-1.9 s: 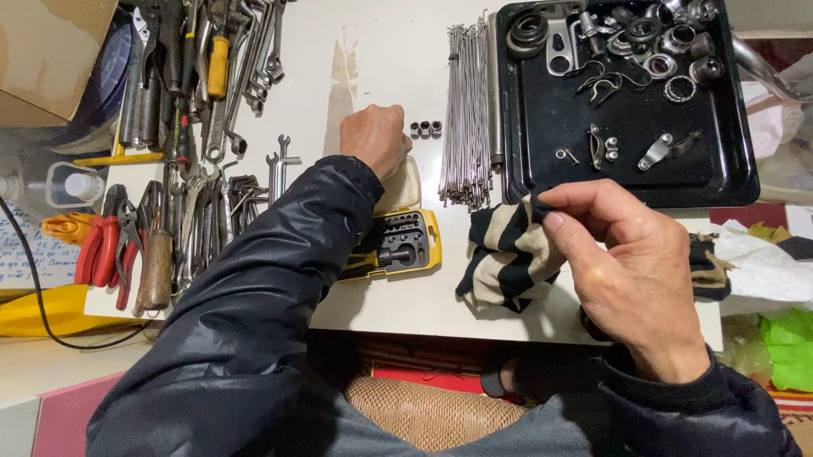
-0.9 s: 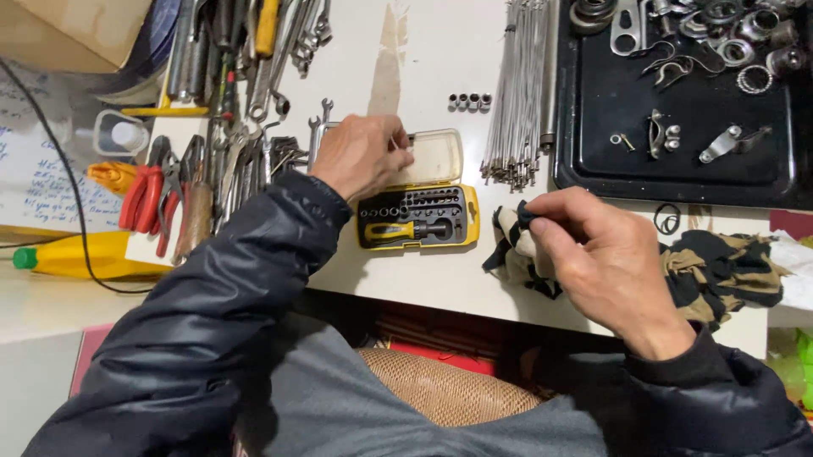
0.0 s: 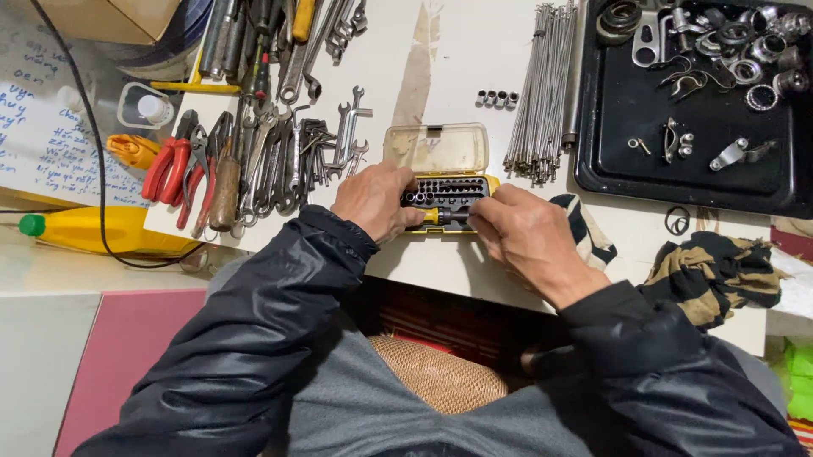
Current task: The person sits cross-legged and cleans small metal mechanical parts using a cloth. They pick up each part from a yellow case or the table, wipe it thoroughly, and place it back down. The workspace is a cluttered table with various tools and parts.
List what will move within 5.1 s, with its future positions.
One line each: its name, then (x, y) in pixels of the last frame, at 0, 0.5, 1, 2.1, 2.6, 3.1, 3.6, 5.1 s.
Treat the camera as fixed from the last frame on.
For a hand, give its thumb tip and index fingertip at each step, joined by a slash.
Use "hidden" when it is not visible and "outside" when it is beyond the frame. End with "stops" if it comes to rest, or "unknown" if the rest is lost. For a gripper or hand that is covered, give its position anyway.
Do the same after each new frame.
black and cream striped cloth: (584, 235) (584, 235) (584, 235) (584, 235) (584, 235) (533, 234) (531, 224) (516, 258)
small steel socket: hidden hidden hidden (447, 176) (482, 183) (490, 186) (498, 195) hidden
left hand: (418, 216)/(409, 190) (422, 225)/(411, 178) (412, 214)/(409, 185) (432, 191)/(426, 171) (475, 181)/(482, 172) (483, 184)/(485, 181) (490, 190)/(492, 189) (512, 214)/(512, 216)
right hand: (476, 214)/(473, 217) (443, 195)/(432, 199) (430, 189)/(427, 198) (456, 179)/(457, 173) (482, 189)/(487, 179) (533, 275)/(537, 243) (535, 207)/(533, 202) (519, 230)/(529, 224)

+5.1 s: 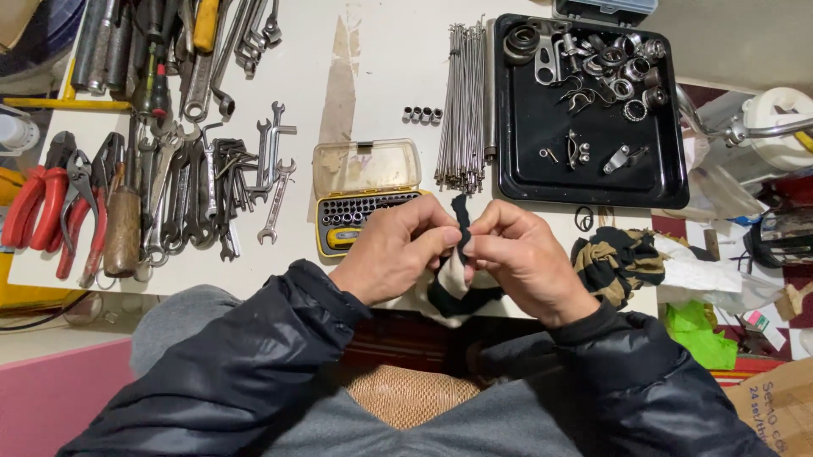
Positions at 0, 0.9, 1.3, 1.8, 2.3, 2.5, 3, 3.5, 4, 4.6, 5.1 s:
black and cream striped cloth: (457, 269) (469, 231) (461, 254) (464, 253) (454, 264) (453, 257) (450, 278) (455, 274) (453, 260) (455, 257) (449, 276)
small steel socket: hidden (443, 205) (447, 216) (452, 229) (457, 241) (451, 251) (460, 241) (458, 243) hidden hidden (455, 236)
left hand: (453, 232)/(453, 233) (438, 205)/(451, 195) (445, 225)/(441, 217) (447, 224)/(450, 217) (455, 239)/(456, 241) (446, 241)/(449, 244) (458, 239)/(455, 245) (451, 238)/(450, 241) (442, 231)/(444, 239) (447, 225)/(444, 255) (446, 225)/(447, 239)
right hand: (462, 246)/(471, 240) (481, 217)/(486, 208) (449, 240)/(444, 210) (462, 236)/(455, 216) (465, 244)/(469, 238) (458, 254)/(456, 244) (465, 247)/(472, 242) (461, 249)/(463, 243) (454, 251)/(452, 241) (458, 252)/(454, 244) (462, 239)/(464, 234)

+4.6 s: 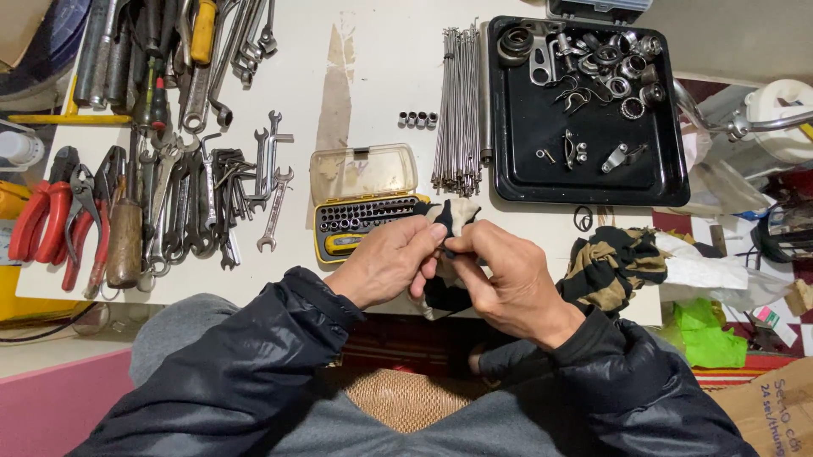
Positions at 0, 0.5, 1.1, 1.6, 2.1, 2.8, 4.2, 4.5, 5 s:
black and cream striped cloth: (448, 260) (444, 279) (445, 279) (441, 279) (449, 276) (444, 274) (448, 265) stops
small steel socket: hidden (451, 239) (450, 248) (442, 253) (448, 231) hidden (394, 115) stops
left hand: (442, 228)/(441, 257) (442, 228)/(443, 242) (443, 240)/(444, 241) (437, 232)/(431, 262) (442, 233)/(445, 224) (383, 127)/(380, 120) (395, 121)/(394, 108) stops
right hand: (454, 255)/(450, 246) (457, 241)/(460, 236) (461, 257)/(453, 242) (452, 259)/(444, 250) (466, 250)/(464, 232) (456, 269)/(455, 269) (467, 271)/(464, 266) (468, 270)/(469, 268) (466, 267)/(470, 269)

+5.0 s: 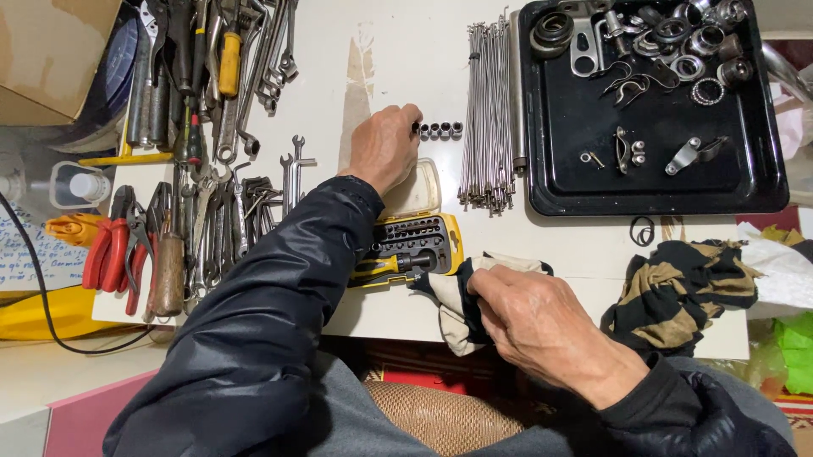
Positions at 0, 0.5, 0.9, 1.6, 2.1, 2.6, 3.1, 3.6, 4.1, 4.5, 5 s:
black and cream striped cloth: (464, 302) (475, 294) (480, 286) (470, 288) (471, 286) (471, 287) (471, 287) (472, 287) (474, 305) stops
left hand: (414, 131)/(414, 122) (409, 139)/(404, 128) (358, 249)/(357, 243) (377, 246)/(368, 241) (374, 245)/(373, 249) (372, 245)/(371, 248) (373, 244)/(372, 249) (378, 245)/(373, 246) (356, 248)/(342, 223) (377, 293)/(364, 228) (376, 290)/(360, 226)
right hand: (487, 302)/(490, 305) (509, 275)/(499, 260) (516, 275)/(505, 266) (480, 296)/(480, 275) (477, 299)/(476, 276) (480, 302)/(477, 277) (479, 304)/(476, 279) (480, 304)/(475, 279) (462, 289)/(473, 260) (392, 274)/(395, 278) (378, 253)/(385, 255)

